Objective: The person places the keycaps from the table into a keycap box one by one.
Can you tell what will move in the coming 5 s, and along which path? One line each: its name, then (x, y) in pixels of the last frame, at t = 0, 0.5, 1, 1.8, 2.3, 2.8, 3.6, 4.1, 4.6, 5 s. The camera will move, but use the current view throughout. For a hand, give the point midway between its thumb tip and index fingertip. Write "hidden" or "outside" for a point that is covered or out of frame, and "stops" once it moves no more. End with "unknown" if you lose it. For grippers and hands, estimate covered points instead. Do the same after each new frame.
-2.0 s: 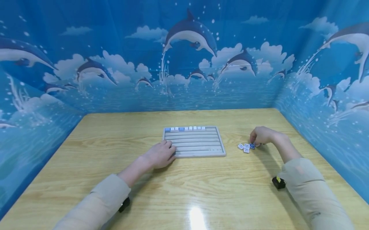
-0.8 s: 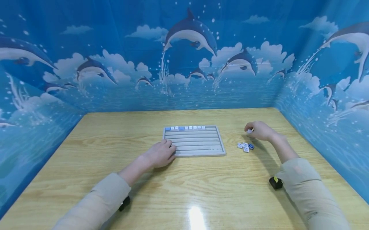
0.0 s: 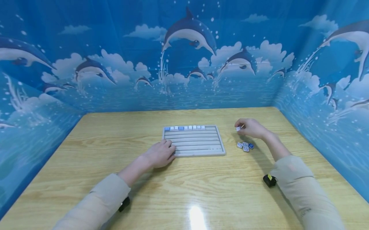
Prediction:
white keycap: (238, 128) (232, 126) (225, 124) (211, 124) (207, 125) stops
right hand: (236, 129) (230, 127) (221, 125) (209, 124) (206, 126) stops

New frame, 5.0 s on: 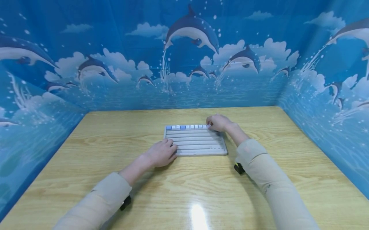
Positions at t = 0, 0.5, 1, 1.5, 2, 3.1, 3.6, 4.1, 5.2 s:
white keycap: (242, 145) (242, 145) (242, 145) (242, 145) hidden (237, 132) (233, 129) (230, 126) (221, 123)
right hand: (207, 127) (209, 126) (217, 128) (235, 137) (240, 145) (238, 134) (232, 128) (229, 125) (219, 124)

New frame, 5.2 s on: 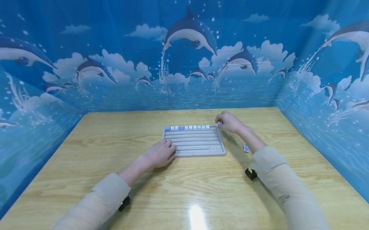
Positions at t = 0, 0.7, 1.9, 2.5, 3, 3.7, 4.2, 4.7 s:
white keycap: (219, 124) (213, 125) stops
right hand: (217, 124) (211, 125) (210, 128) (211, 128) (210, 128) (216, 127) (231, 133) (242, 146)

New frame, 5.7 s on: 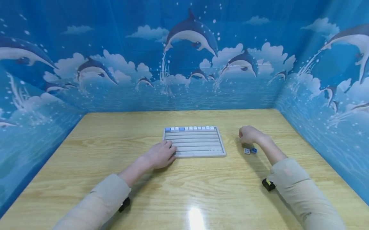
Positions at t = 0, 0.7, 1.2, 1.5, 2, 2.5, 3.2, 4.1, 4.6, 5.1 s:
white keycap: hidden (236, 133) (233, 131) (226, 131) (214, 130) (200, 129) (179, 130) (167, 133) stops
right hand: (242, 141) (235, 133) (232, 131) (225, 130) (211, 132) (199, 129) (177, 131) (167, 133) stops

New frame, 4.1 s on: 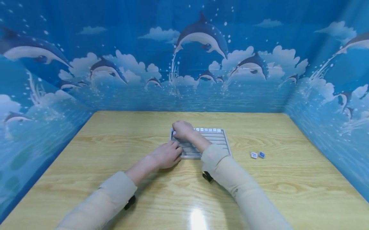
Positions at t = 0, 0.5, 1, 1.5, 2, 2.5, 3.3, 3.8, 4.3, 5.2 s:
right hand: (174, 133) (175, 132) (174, 132) (174, 133) (173, 133) (173, 132) (187, 132) (217, 132) (244, 141) (249, 151)

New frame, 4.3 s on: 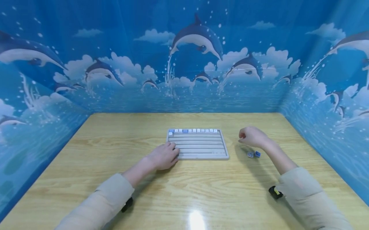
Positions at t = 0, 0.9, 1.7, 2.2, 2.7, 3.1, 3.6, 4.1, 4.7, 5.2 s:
white keycap: (250, 155) hidden (235, 136) (229, 135) (223, 135) (216, 135) (203, 132) (189, 132) (178, 132) (176, 133)
right hand: (240, 141) (245, 150) (234, 137) (228, 135) (222, 135) (215, 136) (202, 132) (187, 133) (177, 133) (175, 134)

